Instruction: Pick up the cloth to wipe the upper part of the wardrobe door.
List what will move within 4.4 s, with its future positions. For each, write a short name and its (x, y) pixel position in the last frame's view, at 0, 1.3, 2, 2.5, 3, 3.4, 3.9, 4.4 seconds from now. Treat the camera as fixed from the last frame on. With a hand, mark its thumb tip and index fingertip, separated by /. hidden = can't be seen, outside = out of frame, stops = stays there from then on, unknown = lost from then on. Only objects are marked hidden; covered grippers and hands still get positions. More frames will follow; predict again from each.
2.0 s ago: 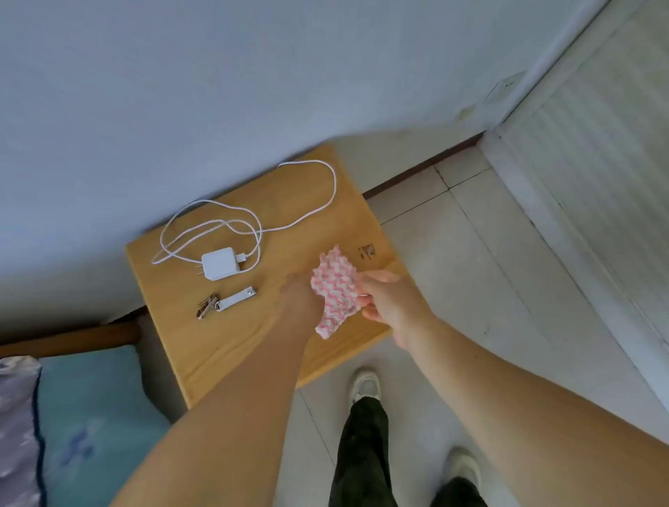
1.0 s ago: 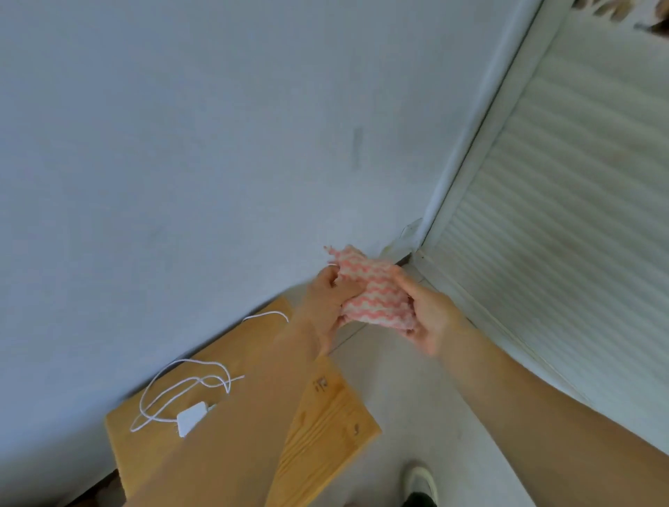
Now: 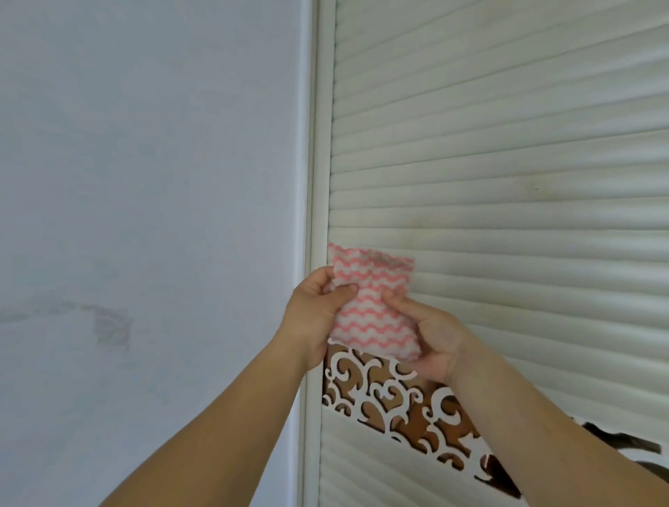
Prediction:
pink and white wavy-striped cloth: (372, 303) (374, 177) (372, 110) (397, 88) (366, 77) (429, 49) outside (440, 45)
left hand: (358, 288)/(359, 273) (371, 155)/(373, 154) (330, 146)/(339, 131) (341, 134)/(350, 107) (342, 134)/(345, 104) (363, 126)/(364, 99) (413, 93)/(416, 68) (400, 95)/(404, 66)
right hand: (377, 296)/(365, 303) (367, 157)/(363, 171) (351, 128)/(355, 101) (380, 107)/(378, 87) (351, 99)/(347, 83) (409, 72)/(409, 47) (536, 26)/outside (414, 70)/(412, 48)

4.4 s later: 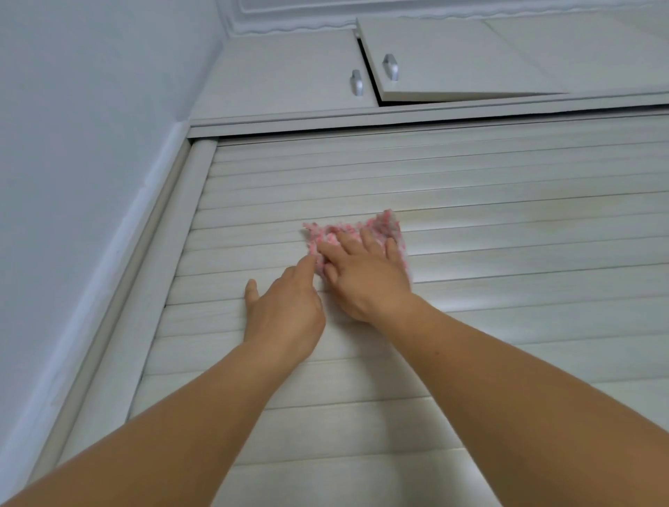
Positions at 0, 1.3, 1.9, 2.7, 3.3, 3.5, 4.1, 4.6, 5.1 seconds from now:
pink and white wavy-striped cloth: (355, 236) (469, 207) (392, 211) (275, 254) (486, 262) (424, 289) (508, 332) (473, 320) (486, 286)
left hand: (308, 282)/(311, 247) (270, 281)/(292, 256) (258, 287)/(290, 259) (216, 306)/(231, 268) (260, 335)/(272, 296) (243, 341)/(269, 303) (269, 363)/(292, 334) (283, 358)/(291, 338) (423, 340)/(420, 293)
right hand: (323, 256)/(317, 232) (439, 210)/(443, 203) (356, 224)/(361, 202) (241, 278)/(238, 252) (439, 267)/(454, 244) (374, 301)/(384, 271) (459, 343)/(468, 305) (434, 349)/(434, 301) (454, 310)/(440, 271)

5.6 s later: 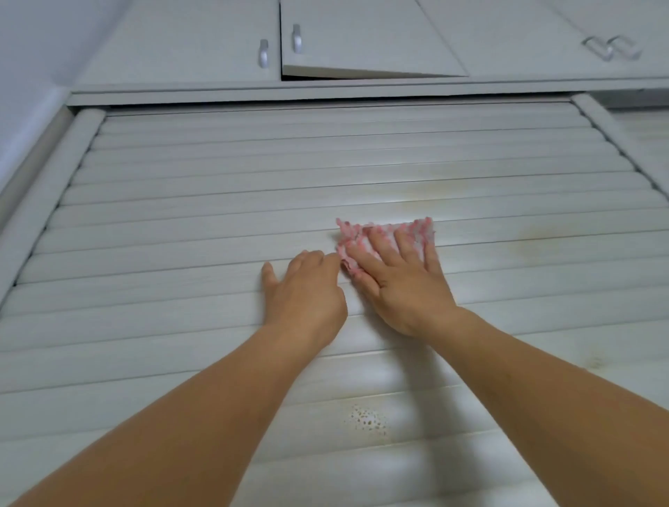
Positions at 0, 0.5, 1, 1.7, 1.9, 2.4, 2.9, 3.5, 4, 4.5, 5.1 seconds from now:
pink and white wavy-striped cloth: (385, 238) (435, 214) (479, 202) (489, 201) (395, 195) (511, 183) (391, 182) (398, 178) (482, 167) (372, 171) (455, 167)
left hand: (328, 280)/(338, 249) (337, 273)/(335, 244) (340, 271)/(336, 237) (340, 269)/(338, 237) (346, 256)/(342, 237) (356, 236)/(358, 237) (354, 233)/(354, 237) (356, 233)/(353, 237) (357, 230)/(353, 231) (369, 233)/(364, 222) (348, 239)/(341, 201)
right hand: (351, 262)/(343, 231) (400, 226)/(405, 200) (443, 203)/(442, 190) (455, 200)/(457, 190) (360, 206)/(356, 195) (489, 188)/(488, 171) (377, 191)/(370, 184) (379, 184)/(374, 176) (459, 170)/(459, 160) (352, 185)/(344, 166) (424, 170)/(429, 158)

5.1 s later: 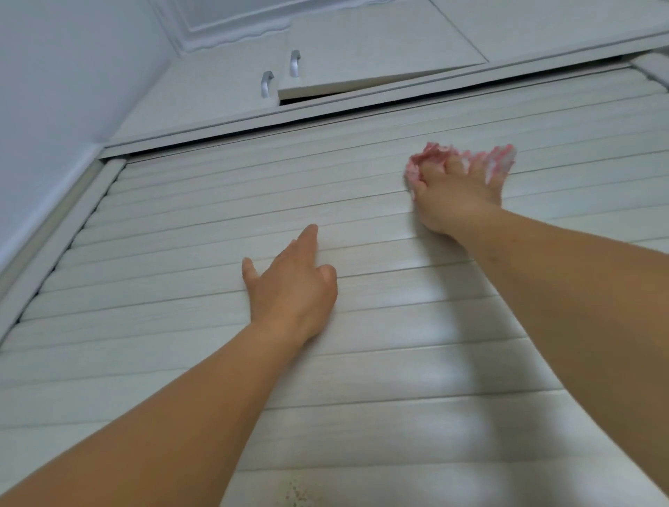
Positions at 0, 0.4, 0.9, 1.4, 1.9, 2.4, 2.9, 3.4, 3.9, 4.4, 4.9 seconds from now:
pink and white wavy-striped cloth: (458, 165) (387, 222) (524, 207) outside (608, 198) (630, 199) outside (510, 242) (622, 227) (651, 225) (465, 245)
left hand: (314, 262)/(310, 219) (337, 288)/(334, 233) (450, 282)/(450, 221) (462, 283)/(457, 232) (464, 275)/(456, 228) (471, 280)/(460, 232) (476, 285)/(461, 233) (450, 303)/(440, 243) (419, 315)/(418, 251) (421, 319)/(416, 258) (447, 325)/(437, 252)
right hand: (417, 173)/(428, 160) (362, 245)/(351, 226) (508, 233)/(489, 214) outside (587, 211)/(567, 202) (613, 215)/(594, 198) outside (484, 252)/(480, 242) (593, 231)/(594, 227) (638, 236)/(629, 224) (449, 284)/(426, 261)

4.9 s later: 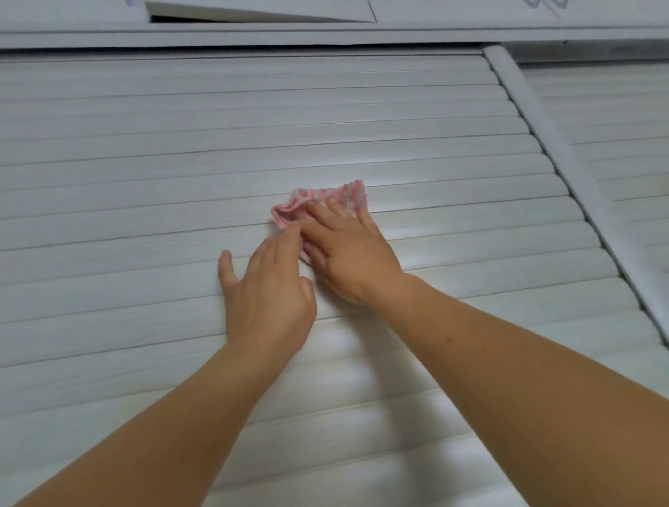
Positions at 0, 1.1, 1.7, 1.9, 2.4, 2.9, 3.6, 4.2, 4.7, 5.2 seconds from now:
pink and white wavy-striped cloth: (319, 205) (432, 227) (550, 240) (442, 260) (527, 259) (587, 268) (332, 309) (546, 288) (414, 339) (461, 331)
left hand: (294, 271)/(290, 211) (324, 280)/(313, 223) (327, 300)/(329, 240) (339, 322)/(340, 257) (346, 334)/(343, 272) (353, 347)/(352, 284) (302, 398)/(294, 314) (310, 412)/(306, 339) (290, 416)/(292, 332) (290, 434)/(291, 347)
right hand: (299, 238)/(291, 217) (412, 253)/(414, 249) (534, 250)/(524, 245) (425, 284)/(421, 273) (508, 271)/(494, 259) (576, 281)/(564, 269) (320, 352)/(313, 340) (540, 304)/(526, 290) (399, 369)/(396, 337) (476, 360)/(459, 341)

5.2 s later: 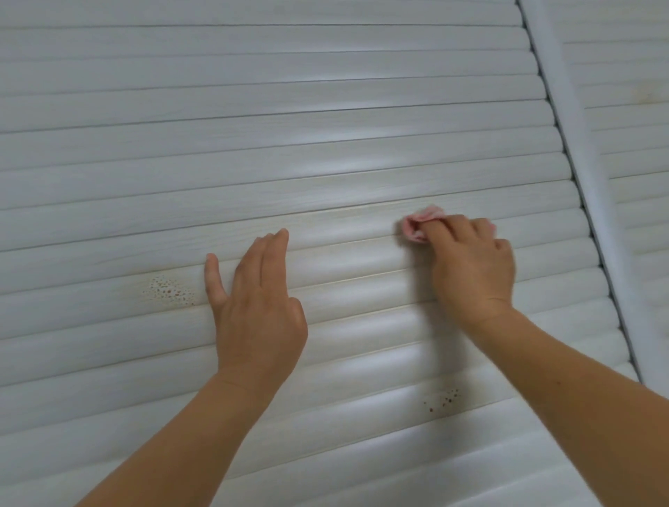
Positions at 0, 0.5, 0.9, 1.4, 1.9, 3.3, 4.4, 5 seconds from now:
pink and white wavy-striped cloth: (429, 224) (351, 237) (334, 236) (509, 187) (497, 238) (416, 266) (221, 298) (244, 273)
left hand: (281, 299)/(278, 234) (294, 303)/(294, 238) (290, 302)/(285, 236) (298, 302)/(299, 241) (314, 306)/(314, 248) (226, 360)/(248, 291) (55, 406)/(72, 346) (54, 409)/(76, 359)
right hand: (438, 246)/(426, 233) (372, 266)/(355, 249) (336, 259)/(322, 235) (514, 215)/(508, 192) (501, 268)/(493, 242) (431, 305)/(418, 266) (232, 328)/(229, 311) (250, 282)/(248, 264)

